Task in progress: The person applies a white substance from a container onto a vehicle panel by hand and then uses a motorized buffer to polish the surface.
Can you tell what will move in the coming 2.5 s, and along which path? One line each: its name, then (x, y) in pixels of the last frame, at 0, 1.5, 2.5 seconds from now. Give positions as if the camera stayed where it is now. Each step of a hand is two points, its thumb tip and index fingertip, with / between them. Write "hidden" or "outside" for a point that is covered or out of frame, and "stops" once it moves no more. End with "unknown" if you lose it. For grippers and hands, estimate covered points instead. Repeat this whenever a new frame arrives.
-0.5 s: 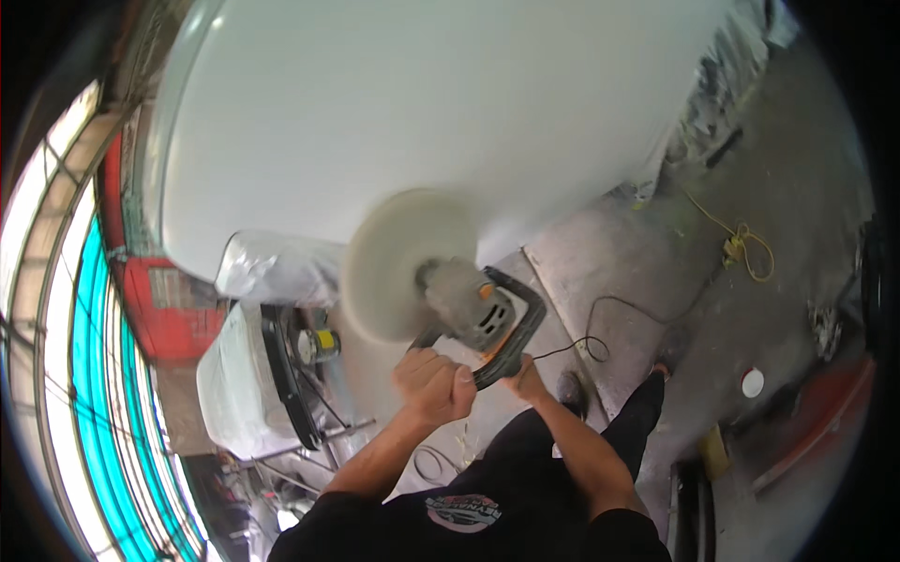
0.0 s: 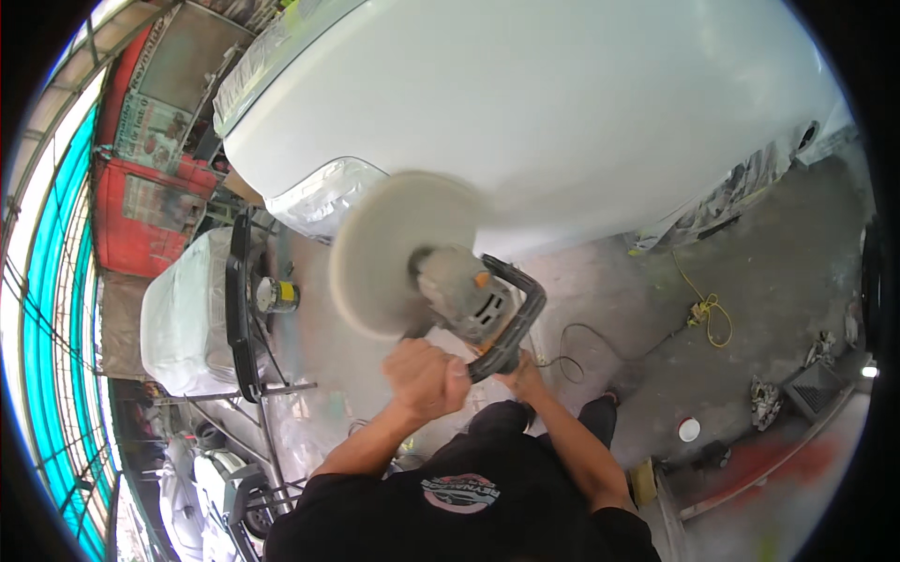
orange and grey electric buffer with round pad: (458, 294) (428, 381) (472, 386)
left hand: (454, 355)/(451, 370) (405, 368)/(412, 379) (462, 387)/(462, 384)
right hand: (486, 373)/(492, 352) (532, 371)/(537, 354) (622, 444)/(629, 436)

